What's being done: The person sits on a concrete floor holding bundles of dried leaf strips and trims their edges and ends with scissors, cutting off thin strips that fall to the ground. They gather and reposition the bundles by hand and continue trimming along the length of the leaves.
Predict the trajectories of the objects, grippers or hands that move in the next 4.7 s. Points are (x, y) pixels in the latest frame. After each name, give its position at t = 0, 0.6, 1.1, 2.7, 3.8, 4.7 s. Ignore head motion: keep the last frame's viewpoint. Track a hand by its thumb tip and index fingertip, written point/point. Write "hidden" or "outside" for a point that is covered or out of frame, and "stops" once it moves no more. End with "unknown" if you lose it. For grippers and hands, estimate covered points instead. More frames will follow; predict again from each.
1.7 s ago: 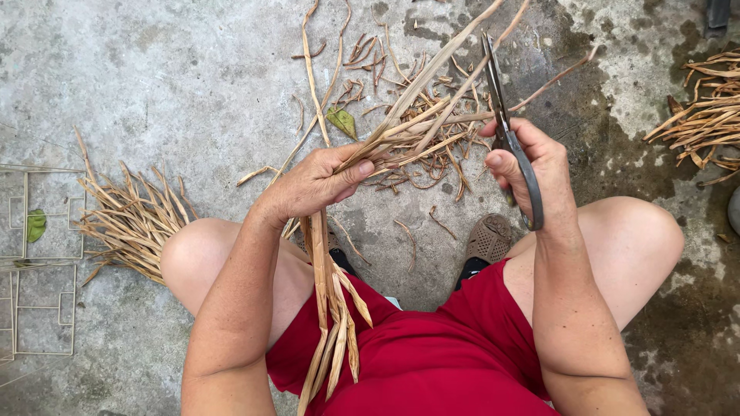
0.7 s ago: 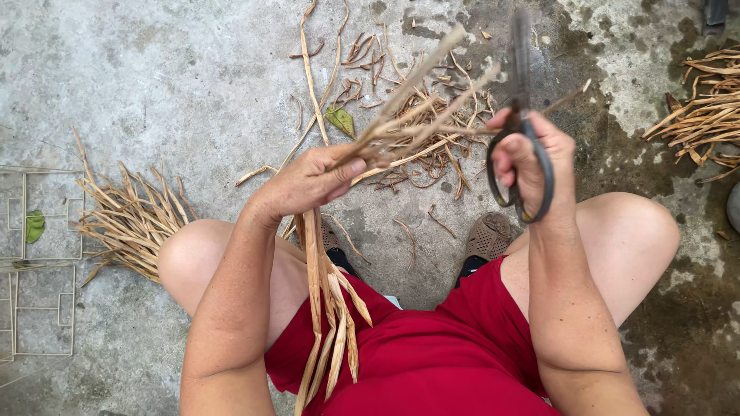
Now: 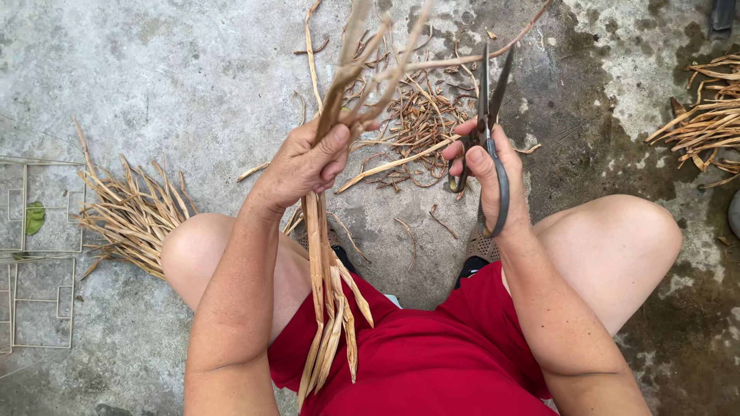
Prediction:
black-handled metal scissors: (484, 134) (504, 117) (420, 148) (534, 137) (482, 127) (466, 133)
bundle of pale dried leaf strips: (318, 162) (340, 171) (393, 163) (200, 276) hidden hidden
bundle of brown-tipped dried leaf strips: (314, 81) (314, 81) (314, 81) (314, 81) (222, 99) (248, 134)
left hand: (345, 126)/(374, 125) (374, 127)/(398, 131) (394, 57)/(406, 71) (234, 276)/(218, 301) (309, 131)/(306, 122) (313, 197)/(291, 194)
right hand: (469, 151)/(458, 131) (475, 136)/(470, 126) (386, 190)/(401, 145) (549, 100)/(536, 109) (471, 140)/(474, 130) (454, 151)/(456, 141)

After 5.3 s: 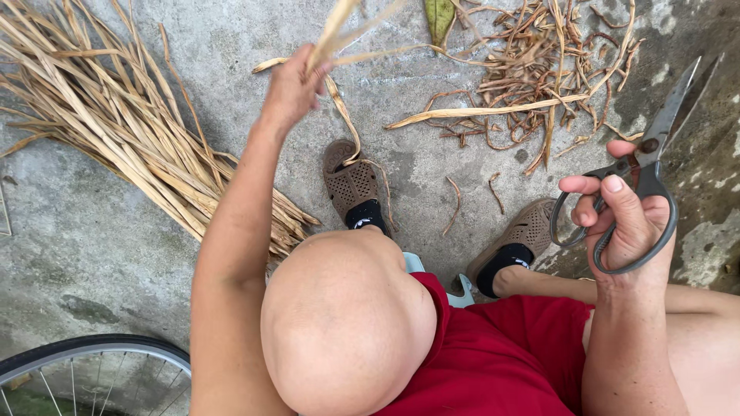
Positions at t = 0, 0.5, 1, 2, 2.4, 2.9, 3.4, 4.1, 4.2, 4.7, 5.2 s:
black-handled metal scissors: (642, 162) (667, 169) (712, 177) (571, 145) (570, 130) (574, 145) (698, 164) (726, 283) outside outside outside
bundle of brown-tipped dried leaf strips: (324, 46) (293, 27) (330, 59) (387, 110) (372, 101) (371, 122) (584, 185) (721, 407) outside (679, 286) (656, 280)
single long dried leaf strip: (520, 109) (520, 109) (520, 109) (520, 109) (564, 102) (553, 115) (582, 167) hidden hidden hidden hidden
left hand: (344, 57)/(342, 54) (299, 44)/(290, 38) unknown
right hand: (613, 179)/(617, 159) (631, 187)/(634, 160) (671, 190)/(676, 164) (554, 145)/(590, 125) (545, 126)/(562, 113) (541, 139)/(560, 118) (596, 187)/(676, 121) (616, 318)/(711, 263) (672, 328)/(722, 256) (637, 278)/(708, 209) (667, 260)/(738, 216)

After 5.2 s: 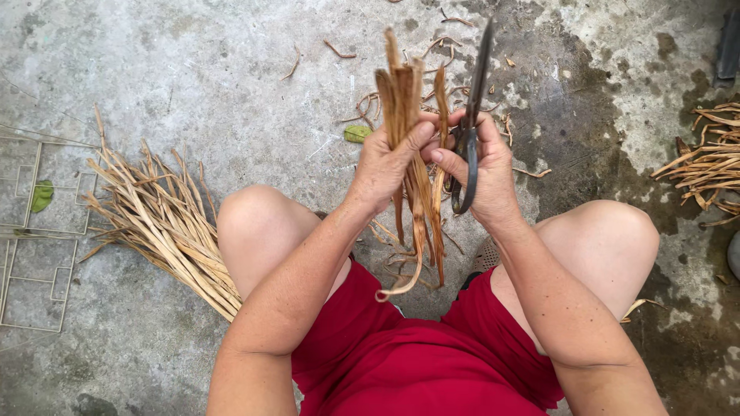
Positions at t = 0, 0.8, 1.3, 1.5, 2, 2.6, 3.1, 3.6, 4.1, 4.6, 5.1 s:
black-handled metal scissors: (471, 121) (483, 139) (465, 137) (469, 133) (484, 135) (490, 136) (475, 120) (496, 114) (454, 142) (443, 146) (442, 143)
bundle of brown-tipped dried leaf strips: (410, 150) (381, 153) (389, 144) (382, 144) (375, 143) (376, 146) (425, 149) (420, 155) (401, 151) stops
left hand: (421, 126)/(430, 120) (387, 116)/(409, 126) (393, 124)/(407, 131) (396, 118)/(408, 123) (401, 128)/(395, 117) (408, 143)/(404, 127) (443, 164)/(429, 117) (442, 163)/(442, 152) (422, 143)/(414, 127) stops
right hand: (432, 151)/(449, 119) (459, 182)/(470, 124) (439, 172)/(451, 130) (443, 166)/(455, 128) (452, 171)/(468, 119) (461, 164)/(473, 136) (434, 150)/(459, 116) (457, 134)/(475, 107) (426, 168)/(442, 127) (417, 170)/(434, 135) (421, 165)/(428, 150)

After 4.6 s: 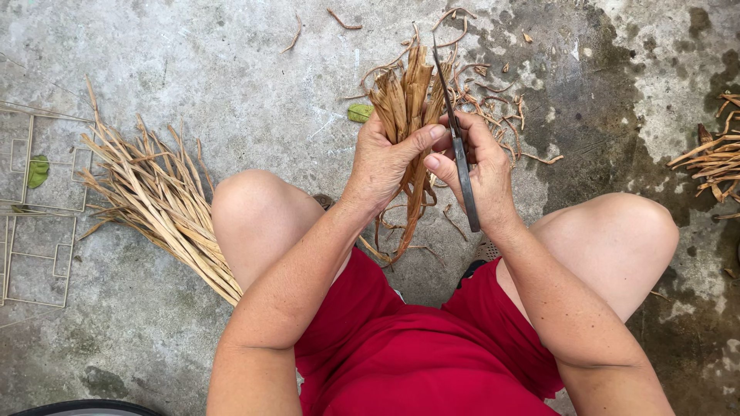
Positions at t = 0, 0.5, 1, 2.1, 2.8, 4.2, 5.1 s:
black-handled metal scissors: (456, 133) (455, 130) (513, 105) (523, 101) (456, 130) (524, 100) (469, 126)
bundle of brown-tipped dried leaf strips: (410, 139) (409, 139) (411, 139) (433, 147) (406, 131) (436, 139) (408, 131)
left hand: (434, 130)/(424, 107) (432, 129)/(425, 107) (434, 130)/(438, 117) (452, 140)/(463, 130) (424, 117)/(421, 93) (459, 146)/(452, 102) (425, 113)/(426, 107)
right hand: (426, 159)/(446, 121) (431, 154)/(439, 137) (471, 125)/(482, 105) (474, 127)/(492, 91) (422, 158)/(451, 111) (471, 125)/(491, 92) (433, 157)/(464, 98)

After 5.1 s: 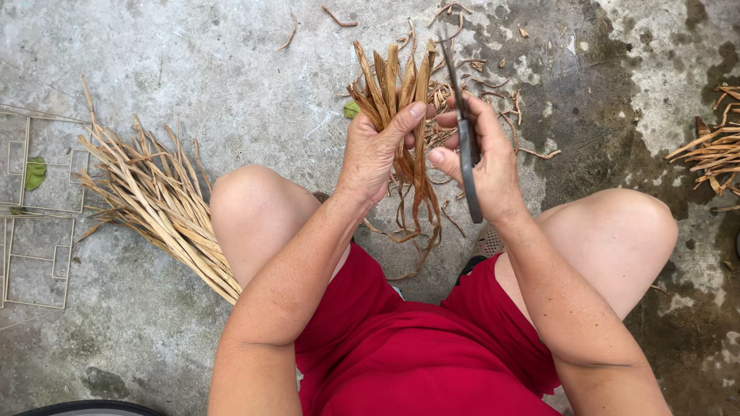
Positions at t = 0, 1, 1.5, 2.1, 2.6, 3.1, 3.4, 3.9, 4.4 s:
black-handled metal scissors: (464, 121) (489, 111) (487, 108) (517, 91) (450, 131) (447, 126) (477, 110) (455, 124) (550, 133)
bundle of brown-tipped dried leaf strips: (402, 127) (405, 131) (436, 135) (430, 141) (397, 133) (399, 132) (400, 134) (426, 135) (485, 133)
left hand: (419, 109)/(420, 103) (418, 108)/(428, 108) (454, 151)/(443, 109) (446, 137)/(455, 131) (420, 116)/(417, 100) (422, 114)/(418, 101) (414, 107)/(416, 96) (444, 112)/(441, 74) (417, 97)/(469, 111)
right hand: (427, 153)/(458, 94) (443, 131)/(465, 105) (443, 128)/(468, 99) (472, 121)/(485, 85) (418, 156)/(439, 112) (419, 149)/(432, 129) (437, 129)/(452, 106) (421, 138)/(440, 110) (459, 147)/(504, 115)

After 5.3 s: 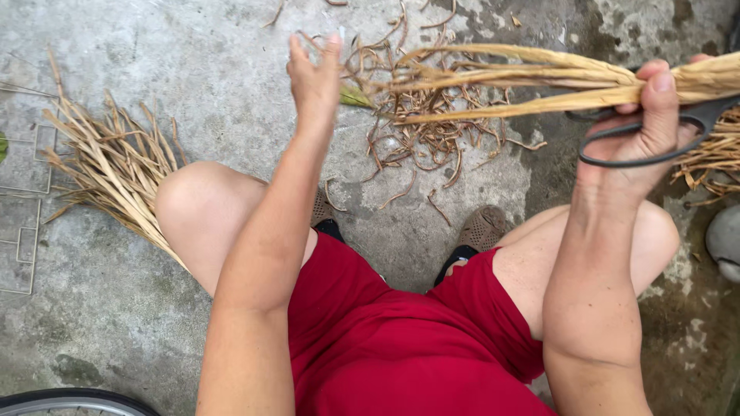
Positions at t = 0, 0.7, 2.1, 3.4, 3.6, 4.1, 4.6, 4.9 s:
black-handled metal scissors: (688, 118) (457, 185) (411, 156) (482, 131) (483, 134) (509, 124) (480, 127) (496, 124)
bundle of brown-tipped dried leaf strips: (590, 87) (381, 85) (382, 97) (407, 69) (407, 75) (408, 74) (412, 88) (409, 83)
left hand: (335, 23)/(306, 26) outside outside/(394, 15) (413, 75)/(427, 103) (414, 90)/(424, 107) (410, 88)/(424, 98) (411, 108)/(421, 102) (408, 105)/(415, 92)
right hand: (657, 82)/(691, 69) (414, 204)/(424, 172) (383, 173)/(399, 152) (444, 160)/(468, 112) (446, 162)/(471, 111) (464, 151)/(479, 120) (452, 155)/(461, 129) (453, 151)/(482, 108)

